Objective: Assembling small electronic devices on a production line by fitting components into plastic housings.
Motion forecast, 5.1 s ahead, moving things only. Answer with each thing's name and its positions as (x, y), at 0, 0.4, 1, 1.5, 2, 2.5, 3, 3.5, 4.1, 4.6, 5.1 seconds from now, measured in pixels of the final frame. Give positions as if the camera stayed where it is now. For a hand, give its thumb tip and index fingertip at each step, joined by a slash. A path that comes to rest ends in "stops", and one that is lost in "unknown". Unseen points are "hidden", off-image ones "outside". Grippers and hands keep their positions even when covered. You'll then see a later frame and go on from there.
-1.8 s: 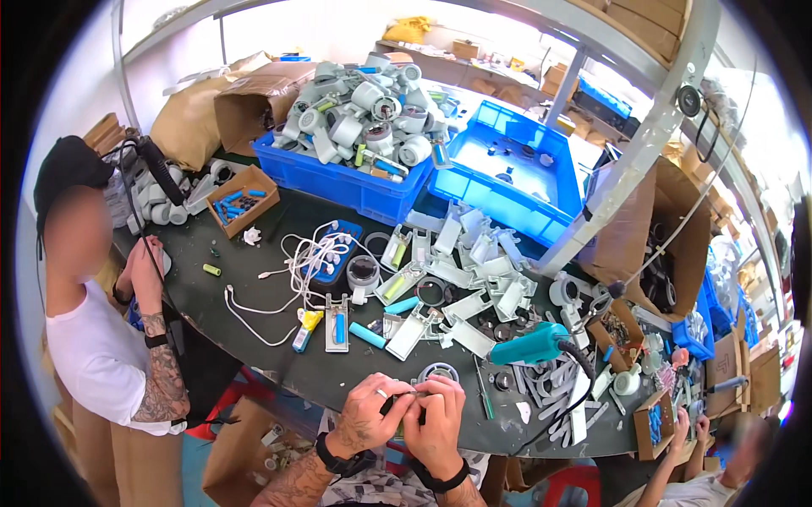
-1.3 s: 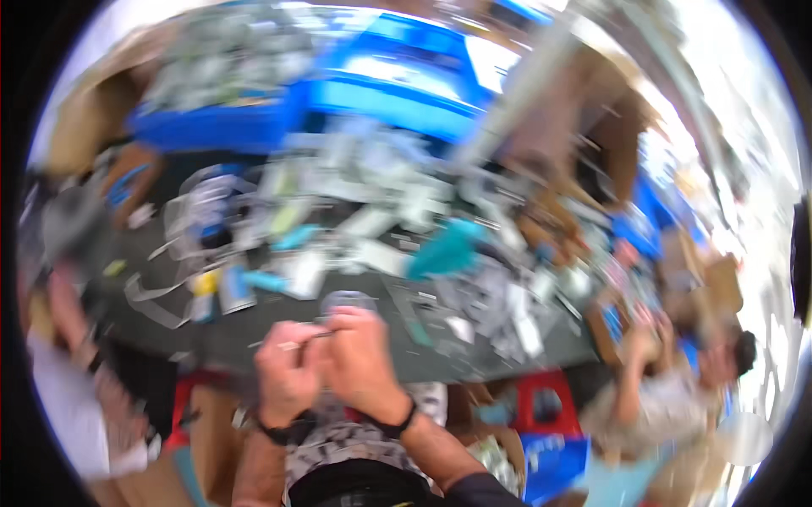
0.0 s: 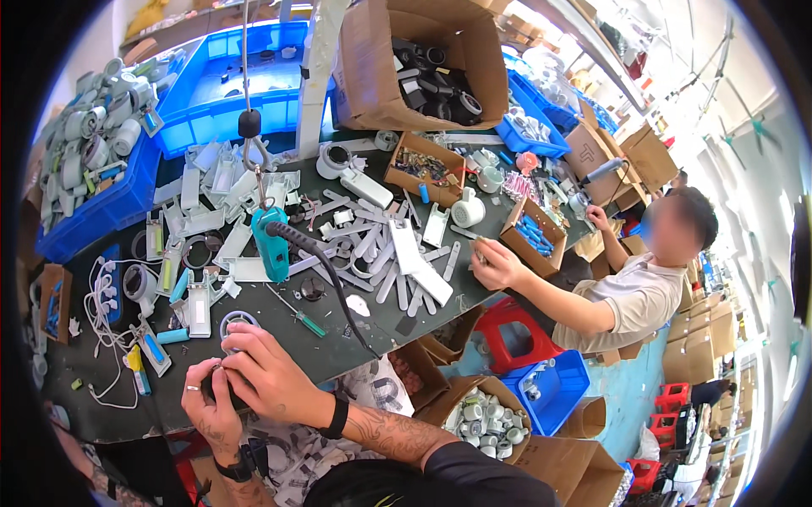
grey handheld fan with open handle, green battery and wired circuit board: (236, 332) (234, 333) (232, 336) (241, 353) (246, 359) (250, 359) (248, 360) (248, 359) (245, 359) stops
green-handled screwdriver: (299, 316) (299, 316) (299, 316) (299, 316) (299, 316) (302, 312) (300, 324) (264, 385) (261, 388) (259, 383) (248, 380)
left hand: (215, 371)/(215, 363) (213, 370)/(213, 362) (218, 372)/(217, 358) (227, 372)/(225, 353) (231, 375)/(224, 360) (230, 373)/(223, 356) (225, 375)/(221, 358) (222, 375)/(217, 362) (214, 373)/(213, 360) stops
right hand: (232, 374)/(229, 362) (236, 377)/(230, 360) (234, 374)/(232, 364) (244, 369)/(239, 362) (259, 362)/(255, 349) (309, 318)/(309, 308) (307, 337)/(307, 321) (280, 397)/(267, 379) (271, 398)/(259, 381) (269, 394)/(252, 375) (264, 392)/(241, 370)

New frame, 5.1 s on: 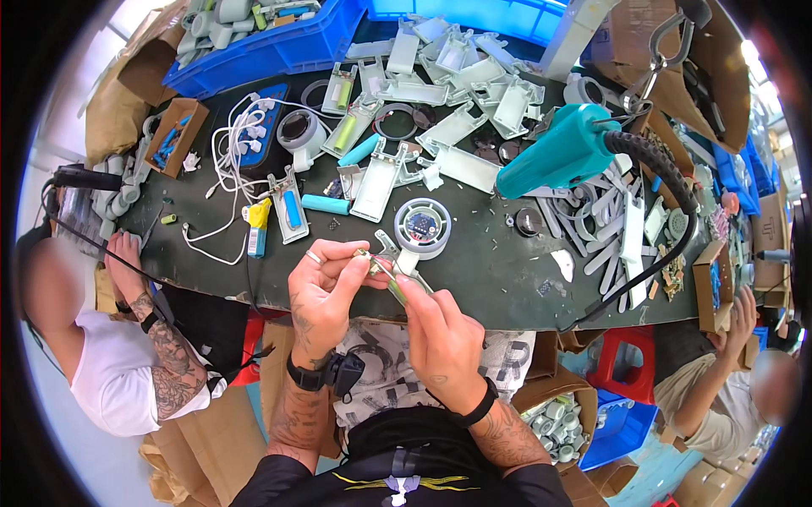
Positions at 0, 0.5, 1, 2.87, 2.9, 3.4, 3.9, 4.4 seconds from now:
grey handheld fan with open handle, green battery and wired circuit board: (409, 256) (409, 254) (409, 255) (417, 245) (418, 244) (422, 247) (406, 247) (405, 236)
green-handled screwdriver: (403, 290) (403, 289) (405, 287) (413, 288) (414, 288) (418, 291) (487, 272) (481, 262)
right hand: (411, 308)/(402, 276) (415, 307)/(406, 277) (417, 308)/(405, 280) (424, 309)/(414, 281) (424, 309)/(414, 280) (423, 310)/(417, 282) (485, 281)/(495, 251) (481, 275)/(486, 255)

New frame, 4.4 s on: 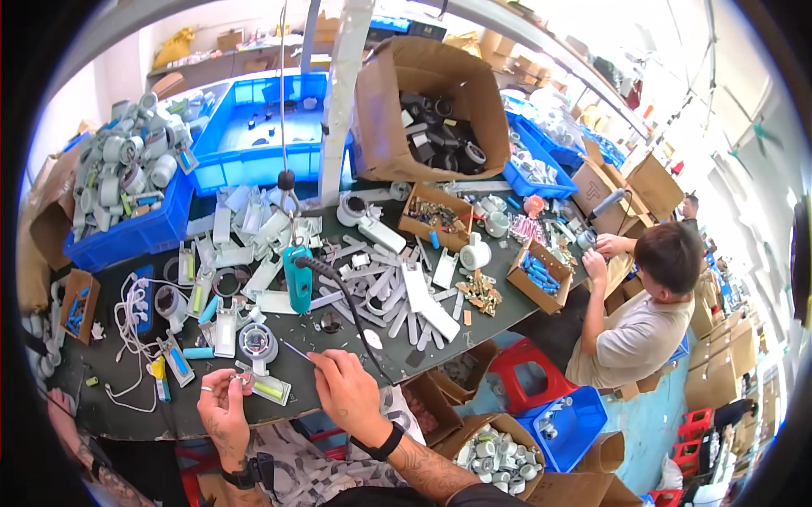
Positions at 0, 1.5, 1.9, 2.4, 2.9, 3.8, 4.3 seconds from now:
grey handheld fan with open handle, green battery and wired circuit board: (259, 364) (268, 362) (266, 363) (260, 354) (248, 349) (248, 346) (246, 342)
green-handled screwdriver: (312, 363) (329, 361) (323, 368) (320, 370) stops
left hand: (234, 380)/(232, 372) (257, 374)/(253, 364) (258, 377)/(254, 366) (256, 380)/(253, 373) (246, 388)/(240, 380) (233, 382)/(232, 379) (230, 379)/(229, 374)
right hand: (319, 372)/(313, 357) (333, 370)/(328, 352) (325, 374)/(320, 356) (267, 380)/(257, 370) (252, 383)/(251, 375) stops

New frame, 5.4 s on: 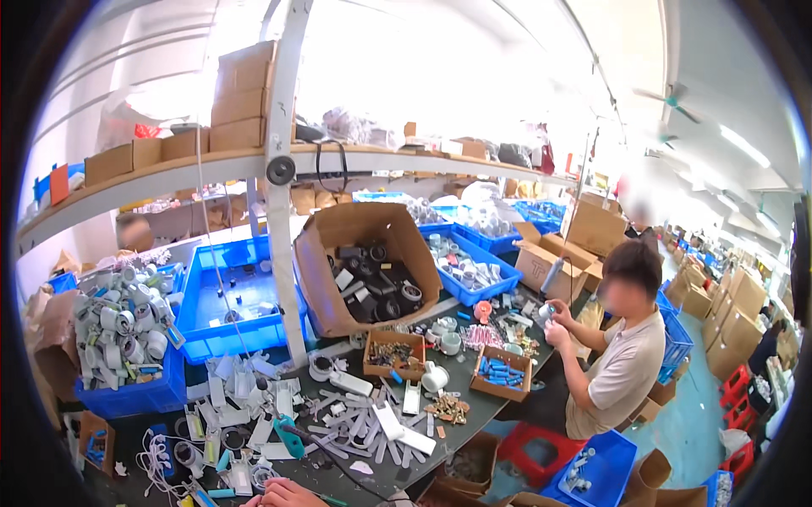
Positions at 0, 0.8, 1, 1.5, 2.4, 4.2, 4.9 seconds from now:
right hand: outside/(267, 503) outside/(271, 502) outside/(269, 500) outside/(266, 506) (271, 499)/(271, 491) (285, 506)/(280, 497) outside/(271, 502)

